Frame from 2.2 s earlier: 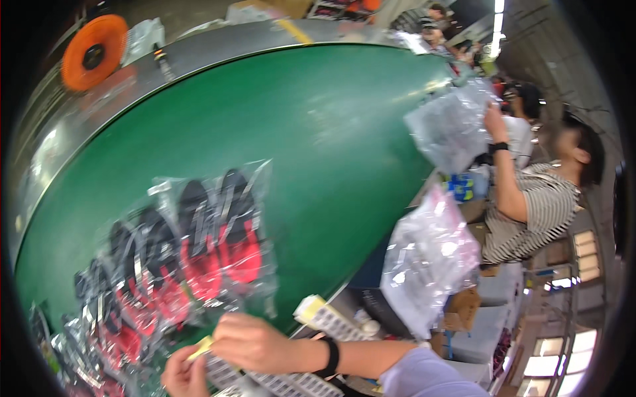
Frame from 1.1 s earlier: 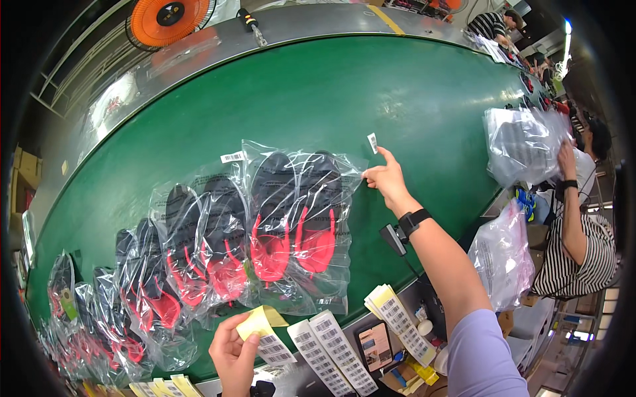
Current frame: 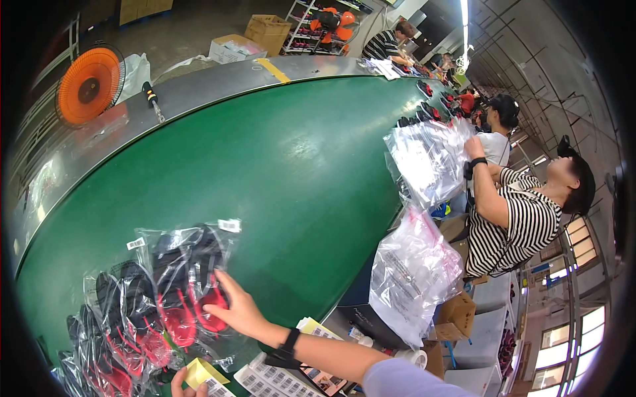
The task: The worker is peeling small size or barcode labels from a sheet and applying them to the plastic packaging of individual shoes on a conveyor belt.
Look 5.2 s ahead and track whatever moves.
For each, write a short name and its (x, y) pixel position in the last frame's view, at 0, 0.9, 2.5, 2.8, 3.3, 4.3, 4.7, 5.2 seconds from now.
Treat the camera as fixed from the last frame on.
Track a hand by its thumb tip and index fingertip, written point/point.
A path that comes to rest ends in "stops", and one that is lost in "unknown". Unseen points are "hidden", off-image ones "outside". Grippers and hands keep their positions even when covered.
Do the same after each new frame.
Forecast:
bagged pair of black and red shoes: (189, 288) (174, 276) stops
bagged pair of black and red shoes: (430, 159) (430, 159) (327, 179) (259, 222) (239, 261) (249, 258) (256, 255) (257, 252)
yellow-backed barcode label strip: (207, 377) (216, 379) (257, 348) (271, 344) (278, 362) (279, 355) (286, 350) (289, 348)
small white barcode label: hidden hidden hidden (244, 197) (280, 194) (276, 208) (283, 207) (290, 205)
left hand: (202, 387)/(187, 369) (207, 385)/(206, 379) (261, 361)/(244, 343) (280, 362)/(265, 345) (285, 376)/(269, 356) (285, 367)/(269, 349) (292, 360)/(274, 343) (293, 362)/(277, 342)
right hand: (210, 302)/(219, 267) (229, 384)/(237, 380) (337, 189)/(330, 161) (261, 261)/(244, 222) (275, 217)/(286, 198) (270, 214)/(272, 218) (266, 219)/(269, 220) (286, 237)/(293, 238)

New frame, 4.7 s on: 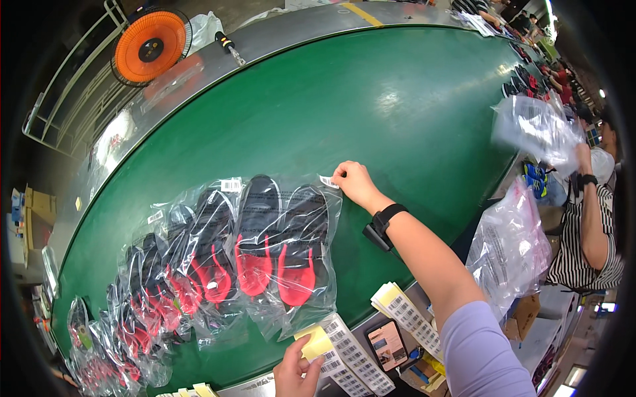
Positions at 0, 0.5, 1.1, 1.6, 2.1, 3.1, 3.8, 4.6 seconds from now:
bagged pair of black and red shoes: (283, 248) (285, 245) (285, 245) (285, 237) (283, 231) stops
bagged pair of black and red shoes: hidden hidden (472, 119) (472, 119) (468, 118) (323, 196) (323, 196) (321, 205)
yellow-backed barcode label strip: (318, 346) (322, 346) (313, 344) (331, 351) (338, 325) hidden (310, 306) (322, 311)
small white barcode label: (329, 182) (339, 180) (339, 180) (314, 164) (321, 159) (321, 159) (321, 159) hidden
small white barcode label: hidden hidden hidden hidden hidden hidden (341, 313) (386, 154)
left hand: (320, 359)/(307, 336) (321, 362)/(310, 337) (314, 358)/(304, 338) (324, 363)/(320, 343) (336, 337)/(333, 321) (317, 317)/(317, 309) (307, 323)/(288, 297) (311, 327)/(293, 302)
right hand: (333, 178)/(337, 179) (356, 202)/(364, 203) (305, 229)/(311, 214) (302, 155)/(299, 159) (420, 121)/(420, 118) (341, 312)/(340, 307) (369, 290)/(372, 283) (378, 177)/(387, 157)

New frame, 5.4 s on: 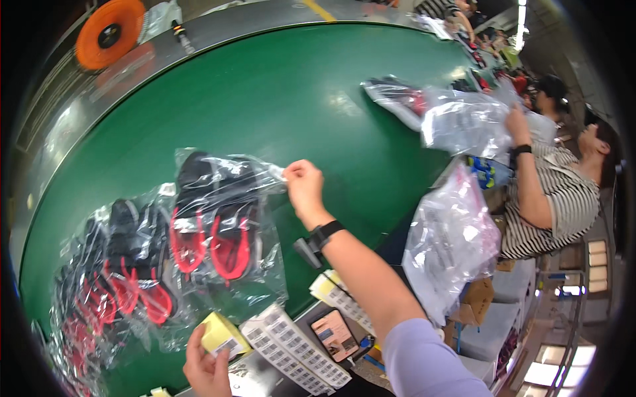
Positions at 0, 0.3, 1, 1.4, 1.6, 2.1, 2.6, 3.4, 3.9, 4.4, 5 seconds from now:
bagged pair of black and red shoes: (217, 218) (171, 219) stops
bagged pair of black and red shoes: (397, 101) (397, 101) (402, 107) (393, 114) (326, 136) (257, 181) (257, 181) (247, 193) (246, 197) (259, 193) (185, 230)
yellow-backed barcode label strip: (225, 336) (219, 335) (246, 321) (255, 309) (245, 311) (243, 331) (239, 326) (240, 301) (253, 298) (242, 324) outside
small white barcode label: (278, 173) (205, 143) stops
small white barcode label: hidden hidden hidden hidden hidden hidden hidden (314, 117) (305, 128) hidden hidden
left hand: (223, 351)/(202, 327) (224, 344)/(204, 322) (250, 338)/(241, 318) (265, 326)/(261, 310) (253, 322)/(247, 305) (234, 339)/(232, 326) (237, 335)/(232, 324) (245, 313)/(231, 294) (252, 305)/(245, 291) (276, 339)/(269, 330) outside
right hand: (286, 172)/(290, 165) (271, 213)/(290, 192) (382, 130)/(384, 125) (377, 135)/(373, 132) (302, 172)/(292, 165) (249, 329)/(249, 323) (250, 328)/(250, 320) (298, 140)/(313, 126) (311, 128)/(313, 127) (294, 141)/(299, 141) (220, 352)/(212, 346)

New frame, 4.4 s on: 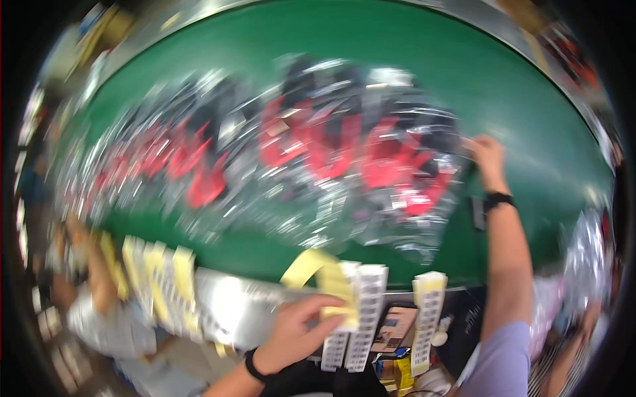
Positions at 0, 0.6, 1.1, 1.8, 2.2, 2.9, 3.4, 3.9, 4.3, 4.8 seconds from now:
bagged pair of black and red shoes: (409, 159) (338, 143) stops
bagged pair of black and red shoes: hidden hidden hidden (571, 212) (571, 212) (496, 168) (438, 167) stops
yellow-backed barcode label strip: (320, 278) (221, 344) (212, 332) hidden hidden hidden hidden hidden hidden hidden
yellow-backed barcode label strip: (171, 290) (171, 290) (176, 300) (202, 325) (228, 311) (308, 263) (278, 344) (361, 352) (433, 333) (444, 314)
left hand: (342, 318)/(343, 304) (232, 354)/(235, 357) (223, 339)/(218, 337) (180, 280)/(185, 275) (276, 307)/(267, 290) (301, 272)/(303, 257) (284, 313)/(284, 278) (351, 327)/(363, 310) (410, 314)/(424, 298) (425, 297)/(432, 286)
right hand: (473, 141)/(476, 145) (263, 279)/(260, 267) (223, 316)/(229, 313) (227, 359)/(235, 358) (525, 211)/(520, 211) (454, 174)/(451, 165) (296, 320)/(312, 334) (359, 332)/(364, 338) (441, 312)/(454, 284) (442, 300)/(454, 294)

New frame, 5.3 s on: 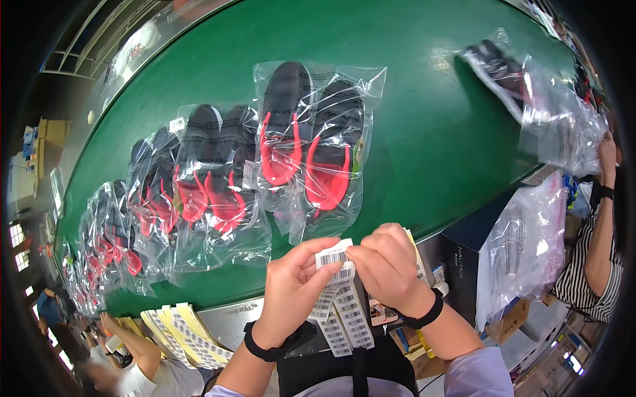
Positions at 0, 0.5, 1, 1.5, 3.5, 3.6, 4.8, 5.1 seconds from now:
bagged pair of black and red shoes: (310, 139) (310, 139) (310, 139) (306, 131) (286, 138) stops
yellow-backed barcode label strip: (331, 278) (306, 275) (313, 241) (329, 210) (356, 223) (357, 220) (396, 222) (405, 218)
small white barcode label: (333, 257) (314, 159) (427, 98) (402, 79) hidden hidden hidden hidden
left hand: (335, 264)/(335, 239) (289, 269)/(288, 253) (300, 216)/(310, 210) (350, 171)/(343, 150) (338, 198)/(335, 173) (345, 199)/(342, 171) (396, 205)/(395, 190) (402, 199)/(402, 187)
right hand: (355, 253)/(354, 248) (336, 197)/(325, 161) (399, 128)/(428, 111) (387, 114)/(404, 91) (368, 222)/(371, 220) (371, 220)/(375, 219) (411, 203)/(420, 187) (416, 201)/(422, 188)

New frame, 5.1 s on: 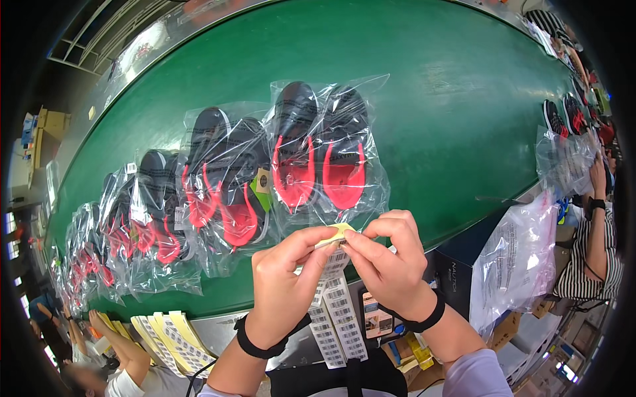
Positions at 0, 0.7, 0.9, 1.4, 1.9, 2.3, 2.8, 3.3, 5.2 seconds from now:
bagged pair of black and red shoes: (321, 149) (321, 149) (321, 149) (321, 149) (321, 149) (321, 149) (313, 151) (310, 149) (289, 140)
bagged pair of black and red shoes: hidden hidden hidden hidden hidden hidden (568, 150) (568, 150) (510, 108)
yellow-backed barcode label strip: (333, 266) (345, 256) (346, 253) (352, 247) (337, 235) (351, 239) (346, 239) (361, 223) (354, 200)
small white barcode label: hidden hidden hidden hidden (326, 213) (363, 138) (397, 69) (397, 73) (324, 99)
left hand: (331, 245)/(331, 231) (344, 239)/(342, 223) (344, 237)/(344, 221) (349, 231)/(346, 214) (333, 226)/(321, 196) (344, 229)/(336, 194) (336, 231)/(325, 199) (349, 206)/(338, 178) (339, 166)/(337, 146)
right hand: (351, 245)/(351, 234) (357, 239)/(366, 234) (359, 233)/(367, 226) (365, 224)/(369, 218) (372, 193)/(375, 180) (361, 211)/(364, 207) (362, 98)/(393, 77) (358, 96)/(393, 80) (500, 131)/(500, 129)

